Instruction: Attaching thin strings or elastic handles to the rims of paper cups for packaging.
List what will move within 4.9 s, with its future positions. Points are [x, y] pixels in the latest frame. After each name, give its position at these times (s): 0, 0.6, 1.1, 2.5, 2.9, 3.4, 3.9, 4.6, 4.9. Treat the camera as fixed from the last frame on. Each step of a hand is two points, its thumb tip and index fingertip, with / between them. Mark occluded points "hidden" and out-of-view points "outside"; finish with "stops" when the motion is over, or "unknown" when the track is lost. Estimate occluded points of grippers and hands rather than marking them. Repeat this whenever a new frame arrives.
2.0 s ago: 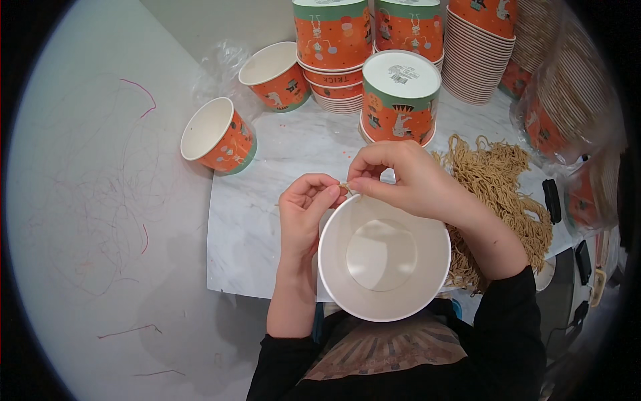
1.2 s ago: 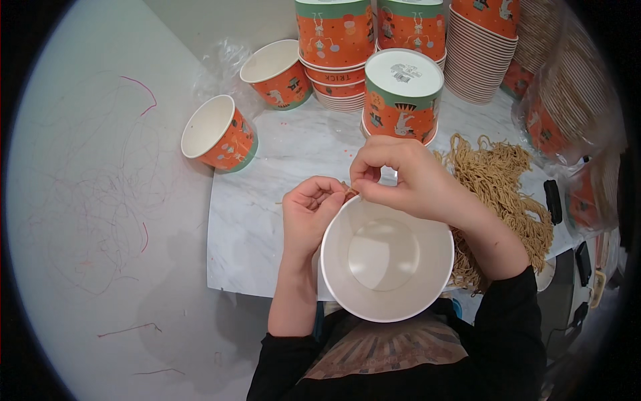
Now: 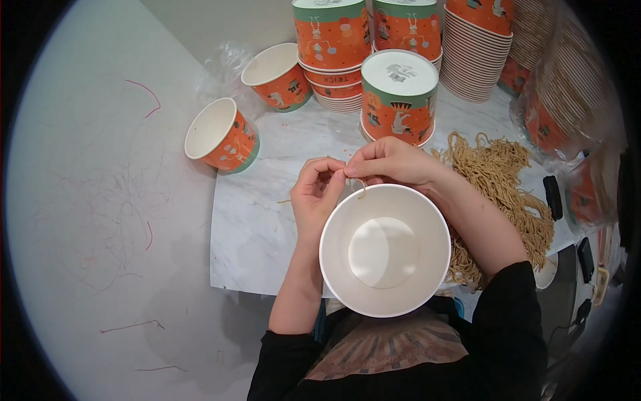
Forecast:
orange paper cup: [385, 251] [385, 251] [384, 251] [380, 250] [378, 254] [381, 257] [381, 257] [395, 264] [395, 264]
thin tan string: [351, 178] [345, 178] [340, 177] [332, 183] [331, 184] [355, 186] [370, 154] [386, 180] [376, 211]
left hand: [341, 172]/[341, 167] [330, 168]/[316, 165] [327, 167]/[313, 166] [307, 169]/[295, 177] [306, 169]/[293, 177] [356, 185]/[343, 182] [344, 188]/[333, 182] [372, 209]/[365, 178] [363, 216]/[361, 219]
right hand: [348, 171]/[351, 179] [349, 173]/[352, 181] [346, 174]/[349, 180] [356, 185]/[351, 193] [357, 188]/[351, 197] [346, 159]/[343, 182] [427, 76]/[404, 73] [408, 176]/[400, 163] [405, 220]/[404, 207]

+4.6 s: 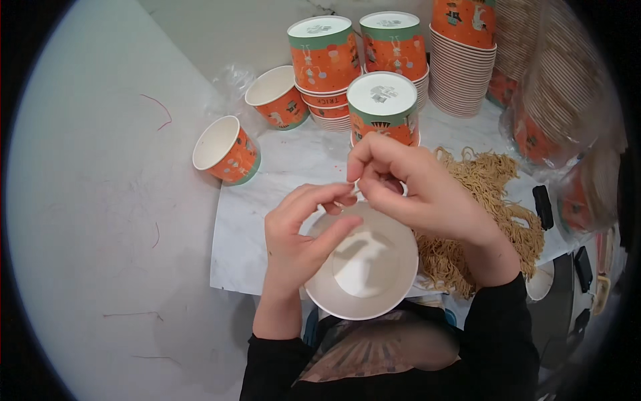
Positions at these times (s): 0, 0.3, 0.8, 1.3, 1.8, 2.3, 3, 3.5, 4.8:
orange paper cup: [362, 261] [362, 261] [351, 239] [356, 227] [351, 225] [358, 225] [365, 241] [369, 237] [385, 251]
thin tan string: [355, 189] [342, 215] [374, 187] [321, 217] [319, 221] [329, 218] hidden hidden [347, 199]
left hand: [346, 216]/[339, 189] [334, 220]/[333, 223] [345, 299]/[358, 281] [326, 245]/[313, 218] [321, 242]/[308, 217] [328, 244]/[326, 233] [307, 227]/[313, 221] [327, 233]/[339, 219] [343, 197]/[347, 181]
right hand: [369, 185]/[363, 174] [363, 222]/[364, 211] [395, 188]/[396, 180] [348, 229]/[348, 221] [349, 245]/[346, 230] [353, 232]/[353, 217] [354, 223]/[348, 212] [359, 227]/[352, 218] [365, 201]/[365, 194]

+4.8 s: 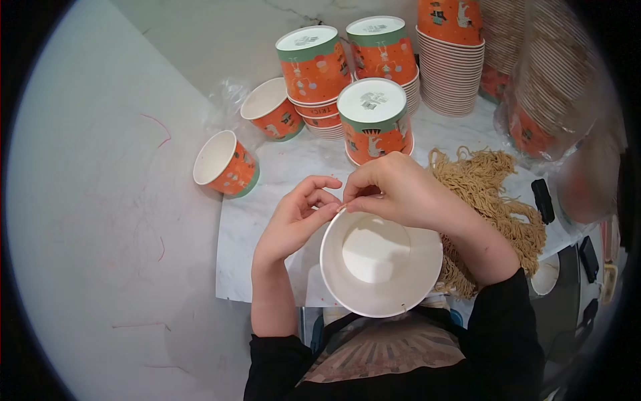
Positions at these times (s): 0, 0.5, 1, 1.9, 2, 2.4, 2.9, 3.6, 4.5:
orange paper cup: [381, 256] [372, 248] [370, 244] [369, 241] stops
thin tan string: [340, 208] [319, 256] [321, 248] [330, 238] [330, 238] [331, 235] [331, 234] [347, 248] [347, 227]
left hand: [336, 205]/[340, 189] [329, 193]/[326, 171] [326, 190]/[323, 184] [344, 179]/[338, 176] [345, 180]/[338, 175] [343, 183]/[345, 174] [348, 181]/[348, 176] [345, 173]/[345, 178] [351, 176]/[356, 170]
right hand: [358, 208]/[358, 202] [352, 197]/[351, 193] [356, 175]/[353, 170] [353, 176]/[348, 159] [354, 177]/[348, 159] [358, 175]/[356, 160] [353, 173]/[353, 161] [355, 190]/[364, 178] [361, 183]/[363, 174]

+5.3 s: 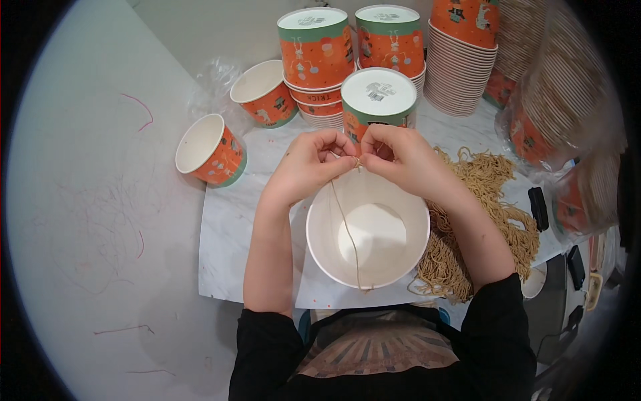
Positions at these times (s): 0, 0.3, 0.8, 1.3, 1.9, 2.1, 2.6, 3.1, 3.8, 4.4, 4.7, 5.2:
left hand: [354, 165]/[352, 159] [355, 161]/[351, 155] [352, 158]/[348, 153] [339, 161]/[342, 159] [350, 157]/[345, 159] [349, 156]/[344, 157] [344, 156]/[342, 155] [351, 163]/[350, 159] [347, 161]/[347, 161] [336, 155]/[336, 158] [338, 155]/[340, 157] [346, 144]/[349, 138]
right hand: [367, 162]/[372, 159] [361, 157]/[366, 156] [358, 160]/[360, 155] [358, 159]/[359, 161] [356, 158]/[359, 157] [357, 158]/[361, 157] [360, 163]/[364, 159] [363, 163]/[367, 160] [357, 164]/[361, 162] [360, 164]/[363, 164] [365, 165]/[368, 164] [356, 156]/[358, 154]

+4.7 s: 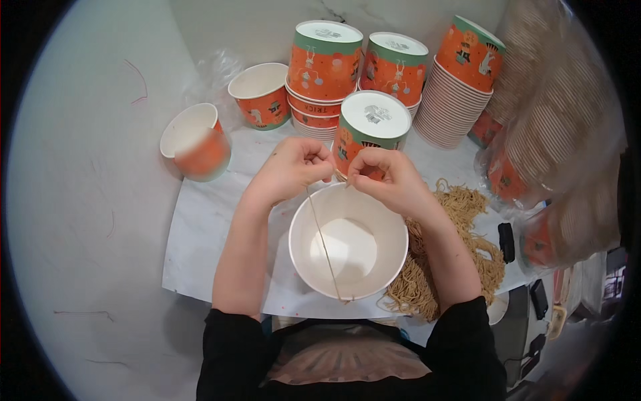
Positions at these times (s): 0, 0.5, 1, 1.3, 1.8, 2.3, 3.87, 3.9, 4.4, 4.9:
orange paper cup: [349, 241] [350, 245] [349, 248] [348, 245] [328, 257] [325, 259] [332, 216] [333, 200] [351, 121] [386, 88]
thin tan string: [319, 227] [326, 224] [328, 225] [318, 220] [309, 223] [297, 219] [286, 138] [288, 125] [301, 120] [315, 114]
left hand: [329, 167]/[329, 169] [340, 158]/[342, 153] [347, 158]/[343, 140] [332, 141]/[325, 130] [342, 149]/[336, 140] [332, 154]/[327, 141] [285, 139]/[279, 129] [285, 133]/[282, 124] [284, 115]/[309, 108] [297, 110]/[316, 113]
right hand: [354, 181]/[355, 180] [346, 171]/[347, 170] [355, 173]/[355, 173] [354, 180]/[354, 181] [343, 190]/[342, 195] [345, 195]/[341, 198] [378, 202]/[368, 182] [386, 180]/[372, 160] [403, 182]/[411, 81] [388, 130]/[445, 86]

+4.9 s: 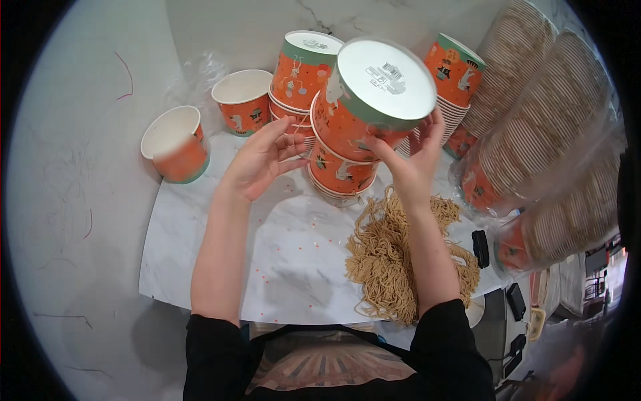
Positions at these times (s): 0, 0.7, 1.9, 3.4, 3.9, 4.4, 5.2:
orange paper cup: [369, 100] [351, 143] stops
orange paper cup: [175, 144] [175, 144] [245, 175] [279, 201] [269, 189] [313, 188] [321, 196]
thin tan string: [299, 122] [336, 201] [336, 201] hidden hidden hidden hidden
thin tan string: hidden hidden [436, 188] [355, 200] [335, 151] [325, 176] [334, 195]
left hand: [281, 118]/[298, 122] [262, 143]/[250, 134] [267, 188]/[269, 175] [308, 168]/[306, 167] [302, 218]/[300, 201] [281, 191]/[301, 144] [299, 183]/[314, 157]
right hand: [368, 141]/[425, 100] [386, 158]/[426, 118] [436, 138]/[430, 147] [316, 178]/[320, 173] [344, 150]/[344, 149] [337, 180]/[337, 171] [348, 195]/[348, 185]

